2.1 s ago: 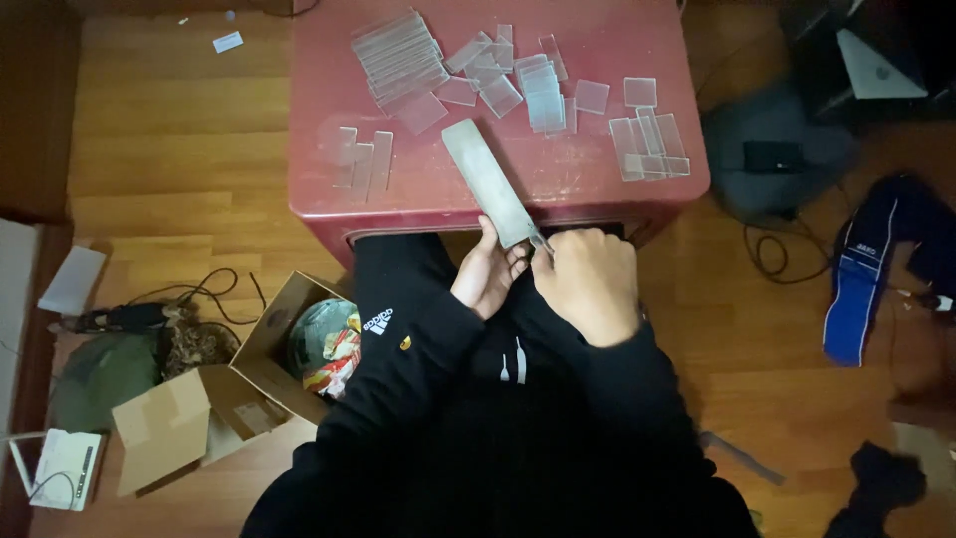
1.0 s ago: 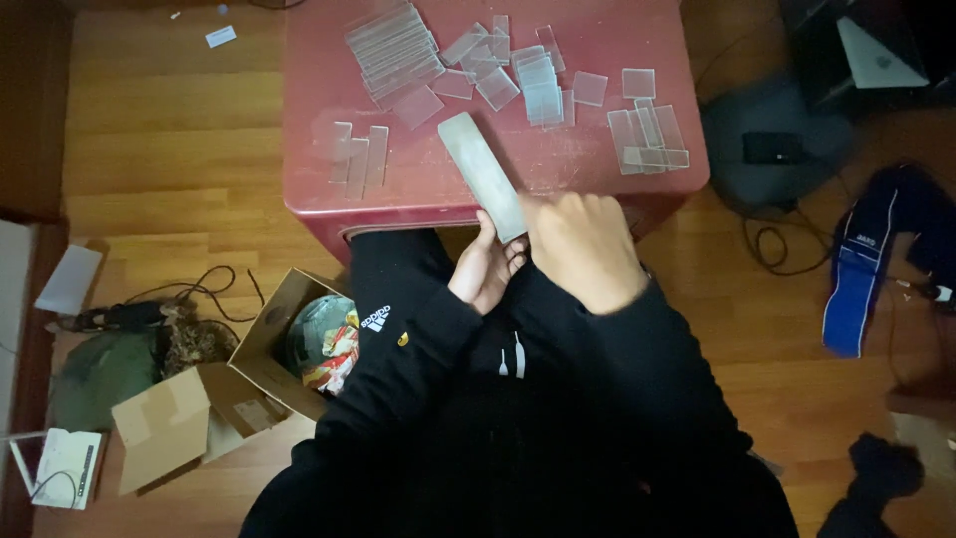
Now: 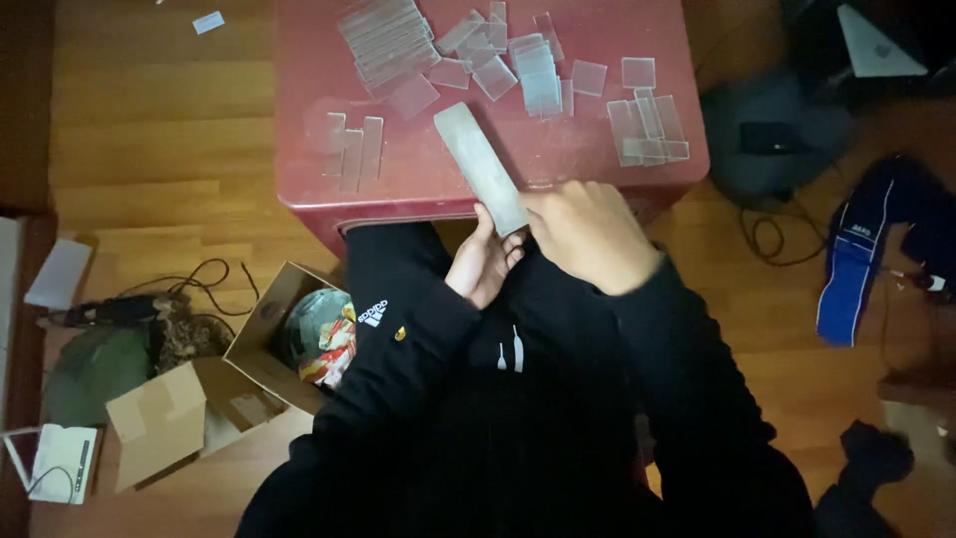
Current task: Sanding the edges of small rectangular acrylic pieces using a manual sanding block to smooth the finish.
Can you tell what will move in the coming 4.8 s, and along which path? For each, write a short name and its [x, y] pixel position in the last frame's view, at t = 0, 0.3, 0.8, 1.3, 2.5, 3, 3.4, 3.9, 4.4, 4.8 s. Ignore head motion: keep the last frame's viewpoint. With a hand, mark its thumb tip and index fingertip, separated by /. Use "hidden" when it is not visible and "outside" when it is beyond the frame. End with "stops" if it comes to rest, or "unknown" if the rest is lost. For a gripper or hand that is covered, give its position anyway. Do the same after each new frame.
grey sanding block: [482, 169] [489, 171] [504, 152] stops
clear rectangular acrylic piece: hidden [557, 182] [536, 204] [534, 210] [560, 228] [556, 232] [544, 218] [566, 217] [564, 215] [541, 223]
left hand: [476, 203]/[514, 214] [488, 199]/[523, 218] [480, 188]/[508, 181] [498, 186]/[524, 189] [535, 218]/[532, 178] [549, 226]/[544, 179] [526, 213]/[510, 171] [541, 232]/[537, 219] [546, 232]/[537, 223] [525, 223]/[531, 236]
right hand: [533, 207]/[535, 215] [545, 194]/[552, 151] [543, 218]/[538, 190] [536, 224]/[532, 197] [543, 224]/[550, 194] [545, 224]/[549, 199] [540, 221]/[548, 199] [550, 225]/[581, 194] [558, 218]/[582, 187] [552, 222]/[543, 201]

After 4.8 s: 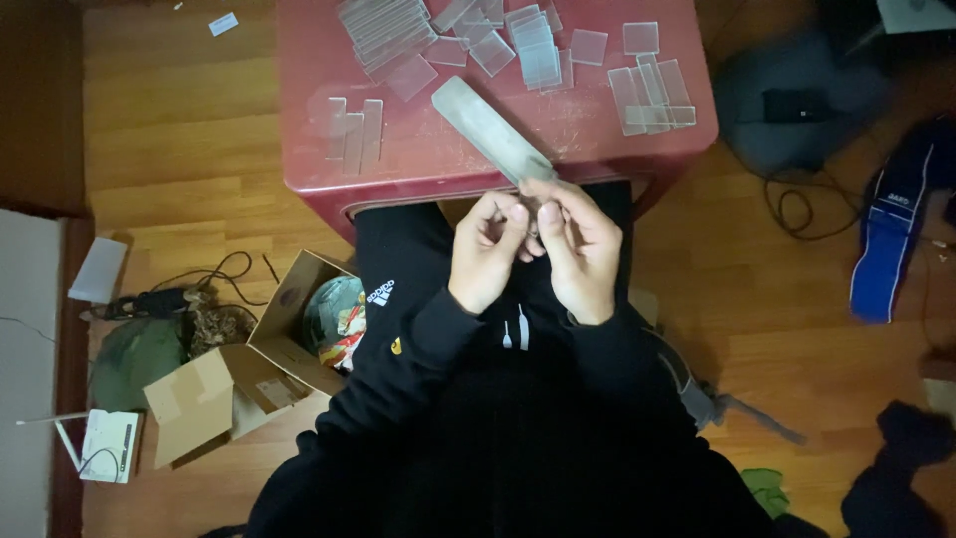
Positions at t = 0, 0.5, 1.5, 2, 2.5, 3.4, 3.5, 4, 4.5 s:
grey sanding block: [493, 134] [489, 142] [465, 162] [444, 176] [433, 166] stops
clear rectangular acrylic piece: [535, 205] [606, 173] [539, 195] [483, 189] [457, 151] [445, 177] [456, 148] [442, 188] [452, 152]
left hand: [520, 206]/[528, 219] [511, 167]/[534, 186] [443, 187]/[487, 190] [402, 214]/[449, 200] [376, 193]/[429, 198] [380, 197]/[431, 206] stops
right hand: [543, 203]/[533, 181] [608, 177]/[607, 160] [538, 198]/[537, 190] [485, 183]/[467, 174] [460, 165]/[439, 151] [441, 195]/[425, 180] [454, 160]/[437, 145] [428, 210]/[419, 187] [445, 164]/[434, 151]

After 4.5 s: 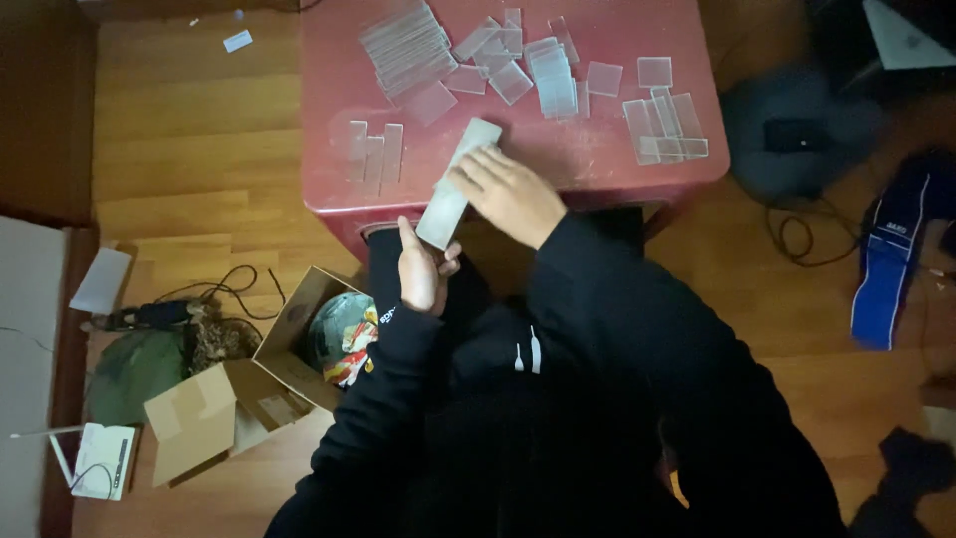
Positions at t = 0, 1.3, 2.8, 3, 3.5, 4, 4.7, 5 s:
clear rectangular acrylic piece: [469, 167] [466, 174] [470, 187] [476, 170] [466, 188] [479, 160] [473, 167] [472, 168]
right hand: [462, 179]/[451, 166] [459, 190]/[445, 175] [463, 203]/[451, 192] [468, 187]/[454, 173] [462, 205]/[446, 190] [473, 181]/[458, 164] [469, 186]/[454, 170] [467, 185]/[452, 169]

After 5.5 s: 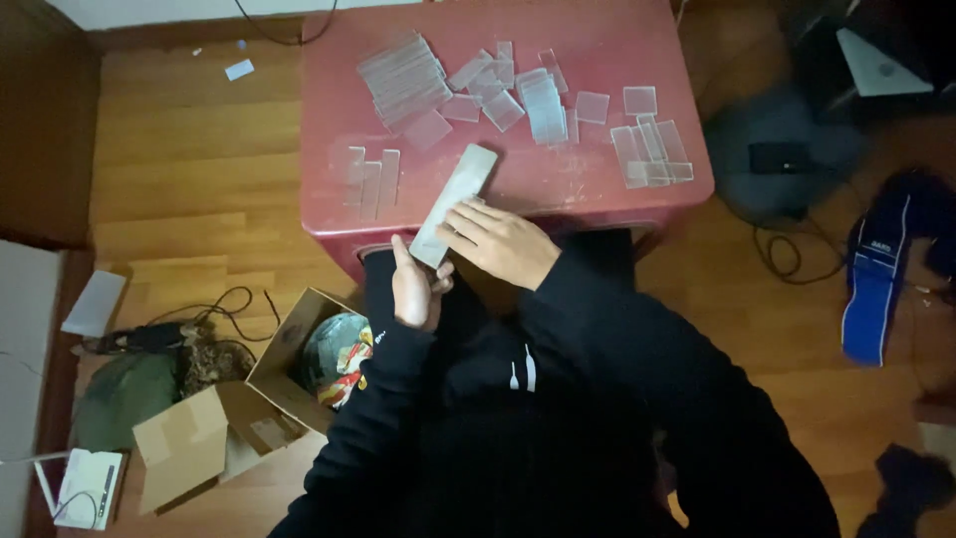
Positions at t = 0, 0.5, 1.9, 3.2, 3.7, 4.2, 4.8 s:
grey sanding block: [453, 205] [454, 206] [455, 203] [460, 200] [474, 184] stops
clear rectangular acrylic piece: [460, 221] [474, 188] [475, 191] [511, 153] [586, 193] [589, 258] [597, 269]
left hand: [392, 234]/[440, 236] [389, 233]/[443, 238] [454, 248]/[395, 207] [455, 256]/[403, 197] [464, 223]/[425, 186] [574, 304]/[557, 269] [573, 313]/[560, 308]
right hand: [450, 239]/[437, 224] [463, 206]/[452, 188] [468, 210]/[452, 193] [513, 171]/[497, 146] [596, 209]/[595, 176] [602, 272]/[600, 235] [610, 281]/[600, 245]

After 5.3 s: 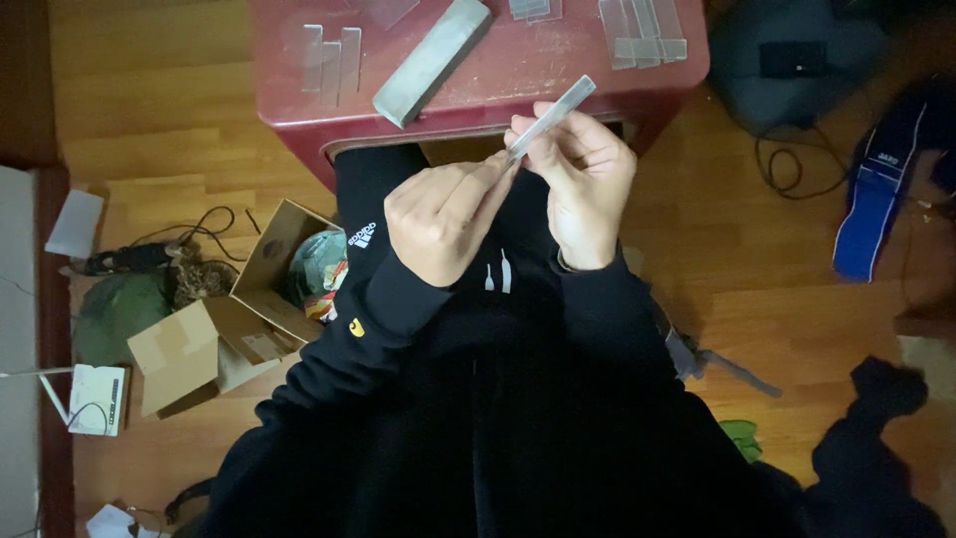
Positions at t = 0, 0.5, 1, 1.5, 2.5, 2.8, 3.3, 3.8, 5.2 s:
grey sanding block: [432, 61] [432, 61] [432, 61] [432, 61] [446, 80] [466, 76] [479, 84] [479, 66] [481, 72]
clear rectangular acrylic piece: [550, 118] [554, 130] [546, 138] [540, 128] [534, 145] [537, 146] [504, 77] hidden [508, 98]
left hand: [507, 168]/[498, 163] [508, 164]/[504, 165] [513, 166]/[508, 160] [504, 164]/[502, 165] [425, 130]/[395, 115] [502, 147]/[446, 116] [514, 151]/[465, 90] [508, 140]/[465, 82] [505, 144]/[462, 86]
right hand: [532, 143]/[540, 107] [558, 129]/[545, 114] [557, 132]/[545, 119] [559, 138]/[552, 117] [538, 150]/[548, 126] [531, 154]/[550, 127] [499, 84]/[509, 88] [488, 55]/[500, 58] [504, 94]/[515, 96]

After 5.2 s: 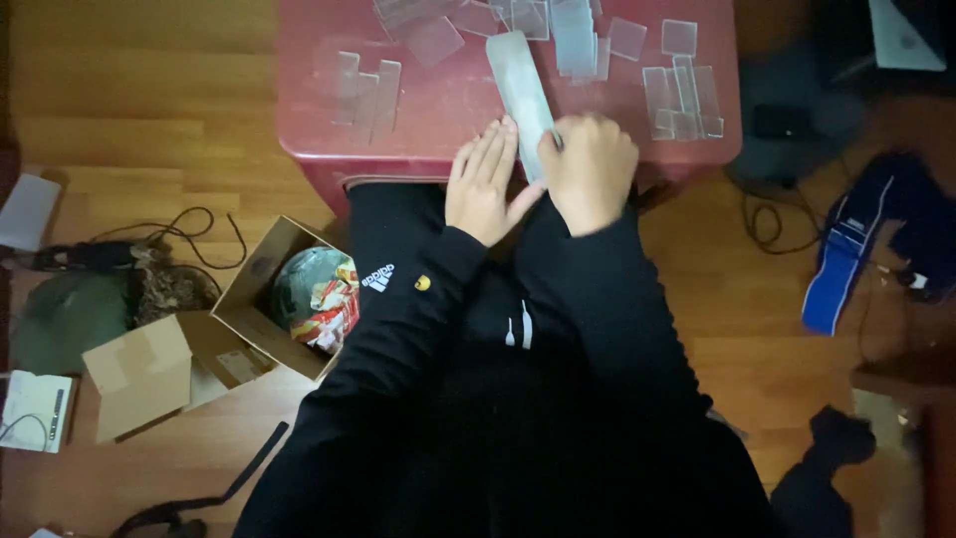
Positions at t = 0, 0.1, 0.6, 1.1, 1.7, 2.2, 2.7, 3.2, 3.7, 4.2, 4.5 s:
right hand: [553, 136]/[562, 139] [548, 127]/[559, 135] [541, 97]/[556, 99] [534, 74]/[545, 81] [543, 133]/[561, 134] [544, 131]/[555, 134] [535, 97]/[547, 101] [543, 129]/[554, 137] [543, 134]/[560, 149] [543, 125]/[556, 141] [554, 140]/[566, 145]

